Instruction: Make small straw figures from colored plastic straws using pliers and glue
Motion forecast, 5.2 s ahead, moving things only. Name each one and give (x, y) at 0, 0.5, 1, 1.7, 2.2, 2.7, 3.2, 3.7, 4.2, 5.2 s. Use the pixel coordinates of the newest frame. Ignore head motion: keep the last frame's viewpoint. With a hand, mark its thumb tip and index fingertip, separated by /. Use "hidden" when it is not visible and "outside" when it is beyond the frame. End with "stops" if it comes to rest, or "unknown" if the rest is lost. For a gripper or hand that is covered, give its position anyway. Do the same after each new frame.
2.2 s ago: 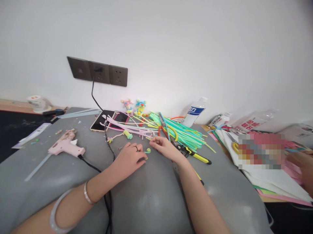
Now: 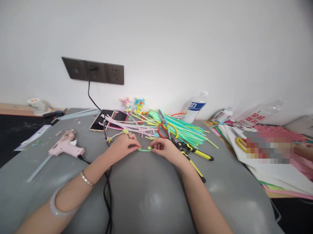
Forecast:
yellow and black pliers: (190, 152) (190, 152) (187, 156) (169, 161) (172, 162) (166, 167) (162, 169) (161, 171) (161, 171) (163, 167)
left hand: (138, 146)/(140, 148) (138, 145)/(140, 146) (143, 154)/(148, 152) (143, 154)/(147, 153) (142, 157)/(148, 142) (140, 162)/(148, 136) (135, 146)/(143, 131) (135, 145)/(144, 133) (136, 146)/(144, 135) (137, 148)/(145, 137)
right hand: (150, 150)/(149, 148) (159, 140)/(158, 140) (190, 167)/(194, 170) (170, 178)/(173, 182) (175, 181)/(177, 185) (171, 188)/(172, 193) (166, 193)/(168, 196) (164, 195)/(167, 199) (167, 195)/(169, 199) (166, 190)/(168, 193)

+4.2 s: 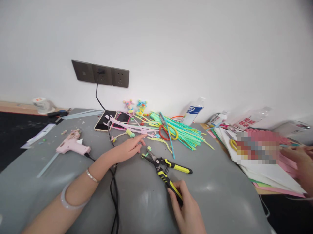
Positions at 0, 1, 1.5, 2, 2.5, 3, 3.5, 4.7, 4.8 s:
left hand: (140, 145)/(148, 135) (141, 147)/(148, 137) (142, 147)/(149, 137) (142, 148)/(149, 138) (141, 148)/(148, 138) (139, 146)/(147, 137) (139, 147)/(146, 140) (124, 134)/(125, 132) (125, 135)/(127, 132)
right hand: (169, 191)/(171, 194) (169, 186)/(170, 189) (168, 184)/(169, 189) (168, 185)/(170, 189) (168, 184)/(170, 189) (168, 183)/(172, 190) (168, 184)/(170, 185) (195, 168)/(201, 182) (195, 168)/(201, 182)

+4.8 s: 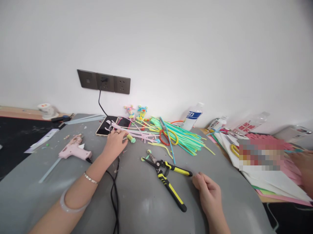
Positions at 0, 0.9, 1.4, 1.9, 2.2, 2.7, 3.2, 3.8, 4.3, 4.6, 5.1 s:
green and yellow coiled figure: (131, 138) (137, 135) (131, 129) (128, 124) (137, 133) (137, 145) stops
short pink pipe cleaner piece: hidden hidden hidden hidden hidden hidden hidden (153, 133) (143, 142) stops
left hand: (126, 140)/(128, 137) (137, 137)/(135, 132) (133, 133)/(135, 129) (129, 127)/(131, 129) (137, 138)/(137, 136) (131, 145)/(139, 140) (132, 145)/(140, 141) (138, 142)/(140, 140) (141, 146)/(142, 142) (141, 144)/(142, 146) (141, 142)/(142, 144)
right hand: (196, 174)/(203, 189) (196, 173)/(202, 188) (195, 173)/(202, 188) (200, 173)/(205, 188) (200, 173)/(205, 188) (169, 140)/(167, 144) (153, 137)/(149, 136) (155, 135)/(153, 137) (145, 142)/(144, 142) (148, 141)/(147, 142) (168, 139)/(170, 140)

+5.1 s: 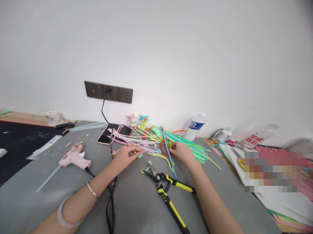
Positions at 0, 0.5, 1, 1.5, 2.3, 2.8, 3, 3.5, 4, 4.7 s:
red and yellow scissors: (168, 146) (183, 131) (179, 137) (176, 143) (162, 159) stops
long blue pipe cleaner: (169, 154) (175, 130) (168, 158) stops
right hand: (170, 149)/(172, 151) (190, 137)/(185, 132) (182, 141)/(182, 133) (170, 144)/(176, 148) (158, 164)/(169, 161) (156, 164)/(169, 163) (157, 164)/(168, 163) (157, 164)/(167, 161) (158, 163)/(170, 161) (158, 164)/(171, 161)

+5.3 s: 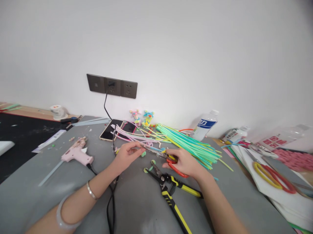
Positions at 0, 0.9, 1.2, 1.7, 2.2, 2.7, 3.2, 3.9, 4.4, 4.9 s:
red and yellow scissors: (169, 161) (168, 161) (168, 161) (169, 160) (181, 146) stops
green and yellow coiled figure: (143, 154) (143, 154) (143, 154) (143, 154) (143, 154) (143, 154) (143, 154) (143, 154) (142, 154) (142, 142)
short pink pipe cleaner piece: (145, 149) (144, 148) (144, 147) (146, 148) (157, 171) (142, 142) hidden hidden hidden hidden
left hand: (145, 150)/(143, 151) (146, 152)/(146, 149) (146, 151)/(146, 148) (145, 150)/(144, 152) (154, 176)/(155, 173) (139, 146)/(142, 144) (117, 141)/(119, 143) (121, 138)/(123, 140) (137, 150)/(139, 150) (140, 145)/(140, 144)
right hand: (162, 165)/(173, 163) (161, 166)/(172, 165) (161, 165)/(173, 165) (163, 162)/(174, 163) (179, 147)/(181, 143) stops

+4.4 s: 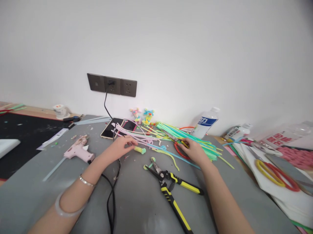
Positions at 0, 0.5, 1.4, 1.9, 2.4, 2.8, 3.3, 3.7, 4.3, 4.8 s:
pink hot glue gun: (79, 151) (79, 151) (79, 151) (79, 151) (79, 151) (75, 150) (101, 118) (154, 125) (154, 165) (152, 163)
green and yellow coiled figure: (140, 150) (140, 138) (139, 138) (134, 141) (136, 144) (137, 146) (123, 143) (105, 139) (122, 135) (126, 137)
left hand: (136, 147)/(139, 147) (139, 142)/(140, 141) (141, 142)/(140, 143) (140, 146)/(142, 144) unknown
right hand: (178, 144)/(180, 143) (178, 144)/(180, 142) (178, 143)/(180, 142) (196, 137)/(195, 137) (107, 149)/(107, 143) (82, 158)/(87, 143) (98, 130)/(104, 118) (148, 130)/(149, 131) (151, 168)/(143, 167) (148, 167)/(140, 166)

